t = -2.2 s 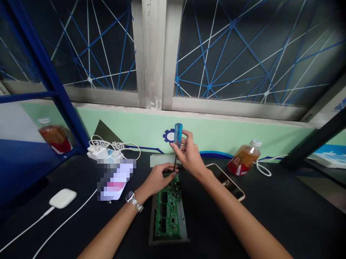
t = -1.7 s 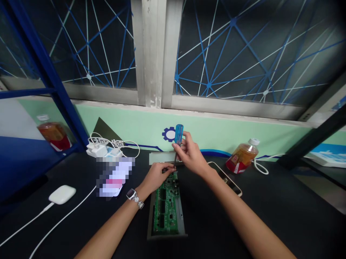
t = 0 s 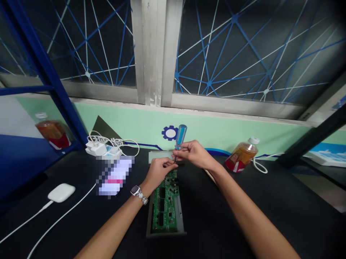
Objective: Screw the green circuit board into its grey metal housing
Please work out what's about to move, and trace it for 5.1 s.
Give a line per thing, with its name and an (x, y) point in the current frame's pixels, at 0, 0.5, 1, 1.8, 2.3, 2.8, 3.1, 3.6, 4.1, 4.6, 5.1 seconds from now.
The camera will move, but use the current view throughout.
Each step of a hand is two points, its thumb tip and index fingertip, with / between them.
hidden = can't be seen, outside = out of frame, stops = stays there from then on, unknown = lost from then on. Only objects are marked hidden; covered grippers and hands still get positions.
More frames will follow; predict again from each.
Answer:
blue-handled screwdriver: (178, 145) (177, 144) (178, 146) (177, 145) (176, 144) (176, 145) (178, 144) (176, 145) (177, 144) (177, 144) (202, 150)
left hand: (178, 166)/(176, 166) (179, 165)/(175, 165) (179, 165)/(181, 160) (178, 165)/(180, 167) (178, 165)/(180, 165) (178, 165)/(178, 169) (178, 165)/(180, 166) (178, 165)/(179, 169) (176, 166)/(177, 166) (178, 166)/(178, 165) (165, 173)/(168, 170)
right hand: (175, 154)/(176, 156) (172, 155)/(176, 155) (174, 156)/(170, 157) (174, 156)/(171, 156) (173, 156)/(175, 156) (170, 159)/(169, 159) (172, 156)/(175, 158) (171, 158)/(169, 156) (173, 158)/(171, 158) (174, 156)/(174, 159) (190, 158)/(195, 157)

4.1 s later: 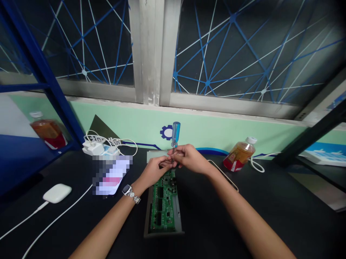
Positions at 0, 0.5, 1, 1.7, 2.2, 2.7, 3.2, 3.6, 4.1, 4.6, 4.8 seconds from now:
blue-handled screwdriver: (175, 144) (175, 143) (200, 150) (207, 170) (209, 171) (207, 171) (213, 171) (209, 171) (211, 168) (169, 142) (167, 145)
green circuit board in grey metal housing: (164, 203) (164, 202) (164, 203) (164, 203) (164, 203) (164, 203) (164, 203) (164, 203) (164, 203) (176, 204) (176, 203)
small silver screw: hidden hidden hidden hidden hidden (170, 176) (150, 168) (145, 171) (139, 174) (133, 178) (133, 178)
left hand: (174, 165)/(175, 166) (176, 166)/(176, 164) (163, 172)/(166, 169) (167, 179)/(169, 180) (169, 179)/(170, 175) (168, 178)/(169, 179) (149, 169)/(151, 171) (131, 176)/(134, 178) (147, 176)/(157, 170) (158, 177)/(165, 173) (157, 178)/(165, 173)
right hand: (171, 157)/(169, 158) (172, 155)/(172, 158) (188, 157)/(193, 157) (196, 171)/(202, 171) (198, 171)/(204, 171) (197, 171)/(202, 171) (201, 169)/(204, 168) (198, 171)/(201, 170) (203, 167)/(202, 168) (164, 152)/(167, 158) (162, 153)/(166, 161)

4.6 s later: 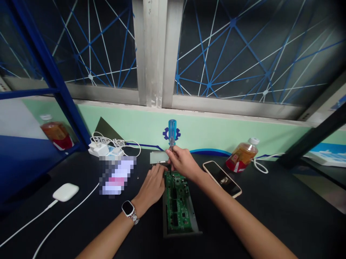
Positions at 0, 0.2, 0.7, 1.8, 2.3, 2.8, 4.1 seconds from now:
left hand: (161, 177)/(168, 174) (161, 178)/(168, 173) (161, 176)/(168, 171) (169, 177)/(172, 169) (169, 172)/(172, 164) (170, 163)/(175, 162) (170, 165)/(170, 165)
right hand: (168, 152)/(171, 158) (165, 154)/(169, 162) (165, 155)/(167, 163) (167, 146)/(177, 152) (168, 147)/(167, 152) (166, 150)/(174, 148) (166, 156)/(168, 158)

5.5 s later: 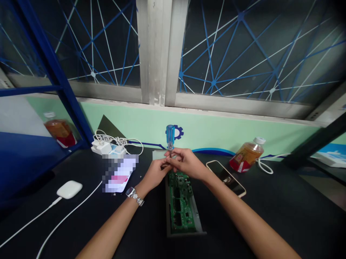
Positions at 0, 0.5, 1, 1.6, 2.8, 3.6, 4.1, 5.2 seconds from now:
blue-handled screwdriver: (170, 145) (174, 145) (171, 147) (174, 146) (171, 145) (200, 144) (215, 170) (221, 171)
left hand: (175, 165)/(176, 170) (174, 167)/(177, 164) (175, 166)/(176, 172) (174, 165)/(176, 167) (174, 167)/(177, 164) (169, 168)/(171, 164) (176, 182)/(178, 178) (178, 181)/(180, 178)
right hand: (168, 160)/(166, 159) (172, 157)/(171, 158) (167, 160)/(168, 160) (171, 158)/(168, 159) (171, 158)/(172, 158) (192, 150)/(190, 154) (203, 172)/(208, 171) (207, 173)/(212, 172)

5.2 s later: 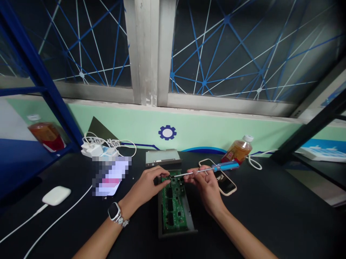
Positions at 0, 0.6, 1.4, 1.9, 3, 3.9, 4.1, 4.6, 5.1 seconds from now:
blue-handled screwdriver: (209, 169) (208, 170) (210, 168) (226, 162) (170, 145) (172, 147) (172, 146) (171, 146) (169, 145)
green circuit board in grey metal housing: (175, 203) (175, 203) (174, 203) (168, 221) (169, 205) stops
small silver screw: (170, 177) (139, 175) (135, 178) stops
left hand: (169, 181)/(170, 178) (138, 176)/(139, 178) (155, 210)/(171, 186) (186, 198)/(185, 198) (163, 172)/(166, 172) (169, 169)/(173, 166) (168, 168)/(173, 167) (169, 168)/(172, 167) (168, 166)/(173, 162)
right hand: (196, 172)/(202, 171) (196, 171)/(202, 170) (197, 170)/(203, 169) (209, 163)/(215, 162) (165, 153)/(165, 155) (166, 157)/(164, 158) (164, 151)/(170, 151) (166, 147)/(175, 153) (168, 148)/(167, 152)

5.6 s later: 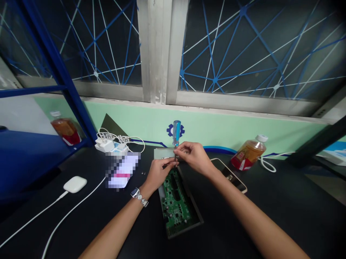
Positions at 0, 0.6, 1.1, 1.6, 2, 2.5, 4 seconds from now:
left hand: (176, 163)/(179, 159) (178, 164)/(180, 160) (177, 165)/(180, 164) (180, 164)/(177, 163) (179, 165)/(179, 166) (178, 165)/(180, 167) (179, 165)/(182, 164)

